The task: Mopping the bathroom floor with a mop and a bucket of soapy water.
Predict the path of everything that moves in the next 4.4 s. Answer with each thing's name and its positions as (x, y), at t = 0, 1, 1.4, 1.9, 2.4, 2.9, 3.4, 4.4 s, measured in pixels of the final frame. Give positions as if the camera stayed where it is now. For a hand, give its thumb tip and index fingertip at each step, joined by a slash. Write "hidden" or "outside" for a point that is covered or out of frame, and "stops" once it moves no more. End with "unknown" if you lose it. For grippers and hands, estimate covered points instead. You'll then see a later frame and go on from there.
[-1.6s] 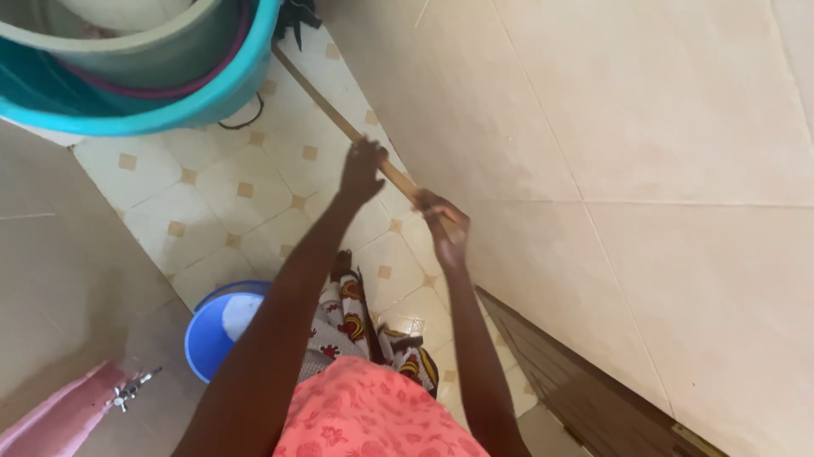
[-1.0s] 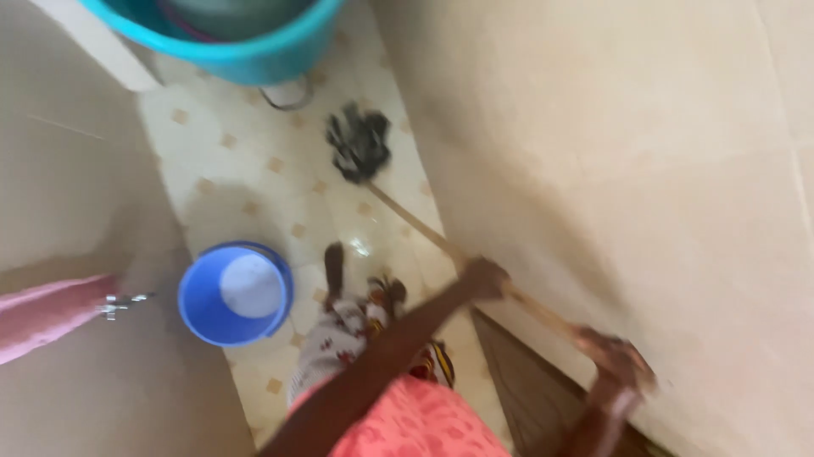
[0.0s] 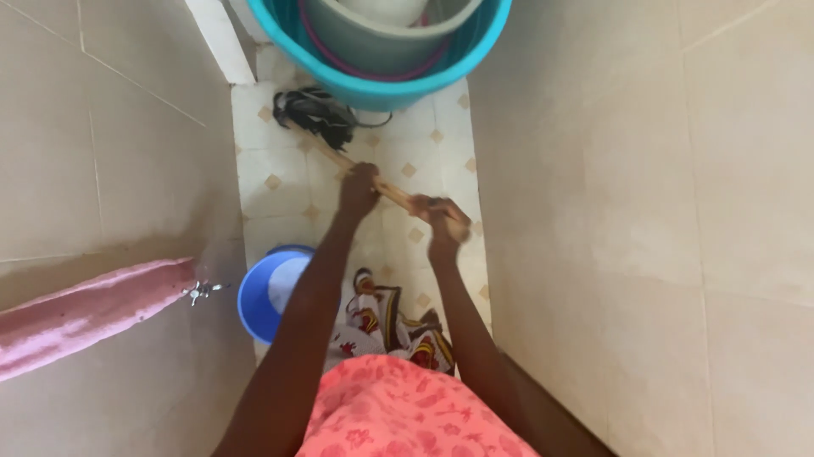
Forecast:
wooden-handled mop with black and grey strips: (346, 163) (350, 222) (341, 195) (301, 124) (336, 202) (330, 176) (303, 121) (319, 142)
left hand: (382, 188)/(379, 175) (413, 265)/(404, 266) (398, 240)/(392, 241) (335, 165)/(337, 161) (395, 253)/(395, 252) (392, 220)/(392, 221) (352, 164)/(338, 161) (385, 175)/(377, 177)
right hand: (433, 208)/(428, 213) (409, 320)/(408, 328) (389, 279)/(388, 285) (319, 193)/(320, 198) (426, 292)/(421, 298) (418, 250)/(414, 246) (351, 200)/(346, 191) (381, 194)/(382, 196)

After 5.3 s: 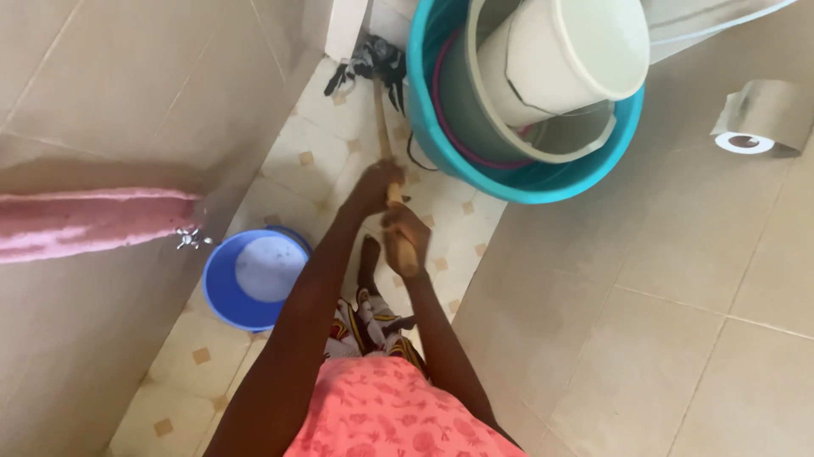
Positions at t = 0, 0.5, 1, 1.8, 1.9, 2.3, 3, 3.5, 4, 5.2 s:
wooden-handled mop with black and grey strips: (385, 150) (411, 171) (387, 168) (418, 212) (418, 197) (405, 177) (381, 209) (328, 220) (410, 162) (355, 242)
left hand: (405, 197)/(399, 185) (441, 220)/(436, 218) (414, 218)/(403, 210) (441, 262)/(432, 257) (434, 237)/(429, 232) (398, 204)/(400, 199) (373, 240)/(368, 235) (358, 219)/(353, 216) (410, 203)/(388, 167) (336, 233)/(327, 241)
right hand: (387, 223)/(387, 226) (456, 251)/(452, 256) (401, 248)/(395, 249) (409, 282)/(412, 283) (406, 268)/(405, 265) (361, 276)/(368, 273) (312, 331)/(313, 315) (370, 238)/(349, 169) (367, 165)/(359, 151) (549, 66)/(523, 111)

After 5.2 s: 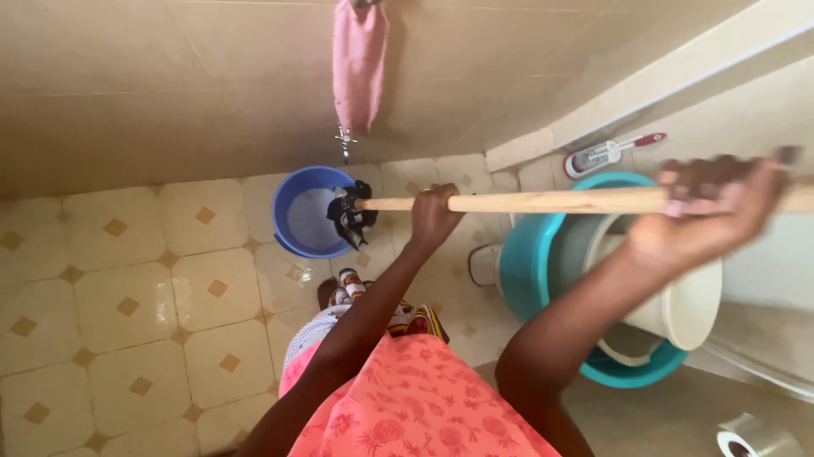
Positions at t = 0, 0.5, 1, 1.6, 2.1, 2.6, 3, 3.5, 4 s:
wooden-handled mop with black and grey strips: (509, 203) (463, 182) (383, 215) (429, 226) (395, 198) (388, 222) (449, 223) (388, 225) (421, 226)
left hand: (466, 204)/(458, 201) (419, 202)/(407, 190) (371, 220)/(362, 208) (435, 226)/(423, 223) (369, 212)/(372, 202) (366, 218)/(364, 215) (441, 236)/(443, 233) (370, 221)/(373, 207) (391, 221)/(388, 194)
right hand: (775, 176)/(733, 192) (438, 162)/(444, 173) (383, 208)/(393, 220) (570, 234)/(548, 236) (429, 170)/(429, 173) (425, 208)/(427, 208) (691, 276)/(686, 276) (414, 219)/(411, 219) (565, 267)/(521, 251)

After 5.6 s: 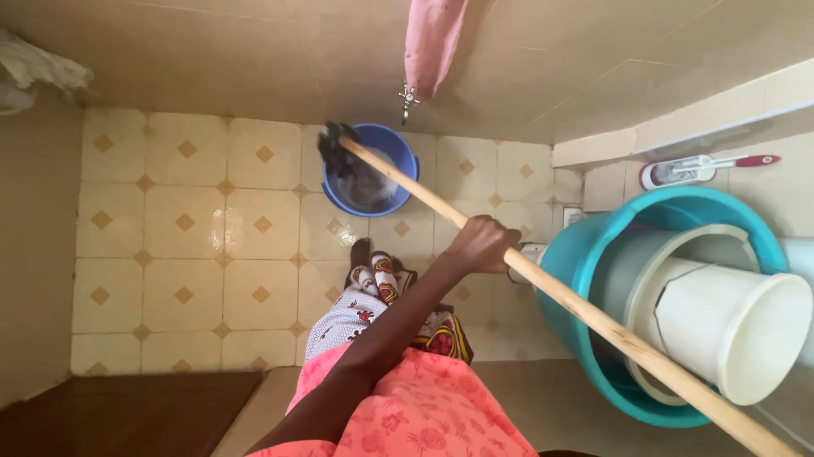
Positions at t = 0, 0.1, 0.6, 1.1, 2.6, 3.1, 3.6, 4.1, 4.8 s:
wooden-handled mop with black and grey strips: (521, 264) (516, 250) (425, 198) (297, 197) (164, 165) (304, 168) (206, 147) (52, 149) (95, 196)
left hand: (510, 256)/(509, 250) (506, 245)/(509, 240) (365, 163)/(366, 165) (355, 191)/(342, 196) (214, 171)/(202, 161) (371, 180)/(365, 175) (263, 149)/(257, 148) (123, 135)/(114, 136) (173, 178)/(173, 184)
right hand: outside/(802, 455) outside/(793, 444) (624, 246)/(594, 251) (377, 243)/(389, 235) (220, 178)/(213, 180) (465, 203)/(472, 197) (327, 157)/(317, 152) (11, 131)/(49, 137) (159, 174)/(183, 181)

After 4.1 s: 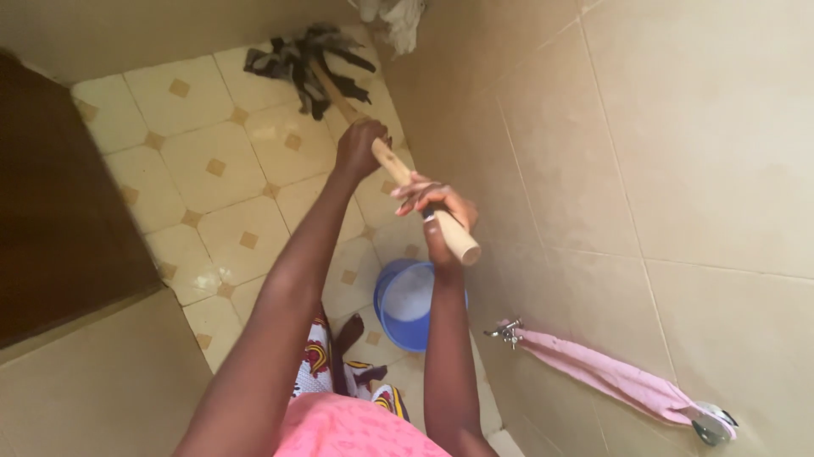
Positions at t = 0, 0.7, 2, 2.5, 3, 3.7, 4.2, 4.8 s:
wooden-handled mop with black and grey strips: (375, 146) (340, 180) (262, 302) (229, 193) (215, 174) (192, 198) (252, 109) (218, 119)
left hand: (389, 148)/(385, 143) (368, 201)/(363, 205) (241, 393)/(266, 405) (245, 281)/(270, 246) (183, 294)/(196, 276) outside/(19, 345) (83, 147)/(119, 169) outside
right hand: (430, 219)/(421, 214) (427, 313)/(420, 317) (225, 324)/(241, 321) (235, 200)/(249, 203) (219, 187)/(223, 179) (242, 157)/(234, 165) (296, 85)/(292, 100) (261, 126)/(268, 129)

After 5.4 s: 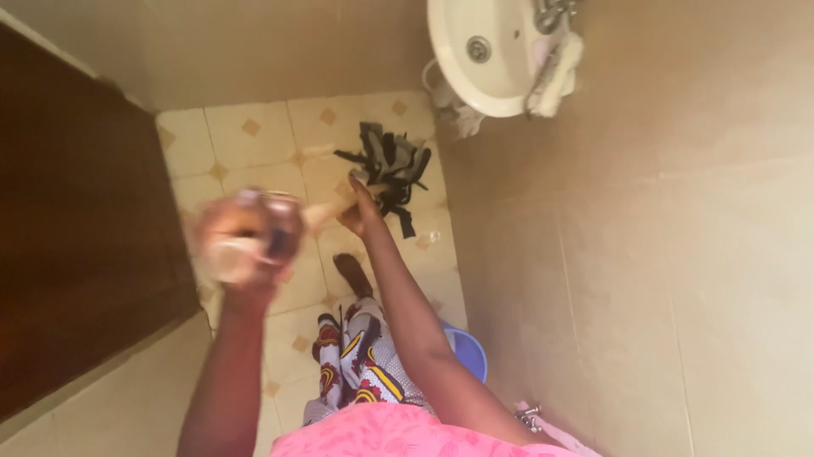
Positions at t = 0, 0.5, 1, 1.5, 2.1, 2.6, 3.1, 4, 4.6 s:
wooden-handled mop with black and grey strips: (331, 207) (437, 277) (491, 342) (478, 337) (435, 268) (471, 339) (443, 293) (327, 314) (452, 309)
left hand: (275, 250)/(264, 217) (504, 294)/(491, 280) (563, 347)/(572, 340) (535, 448)/(552, 441) (460, 312)/(468, 306) (497, 373)/(506, 365) (469, 332)/(472, 327) (341, 273)/(341, 283) (475, 291)/(468, 293)
right hand: (349, 175)/(344, 175) (515, 392)/(562, 341) (588, 406)/(601, 400) outside (489, 383)/(485, 353) outside (544, 453)/(539, 419) (397, 392)/(390, 370) (596, 445)/outside

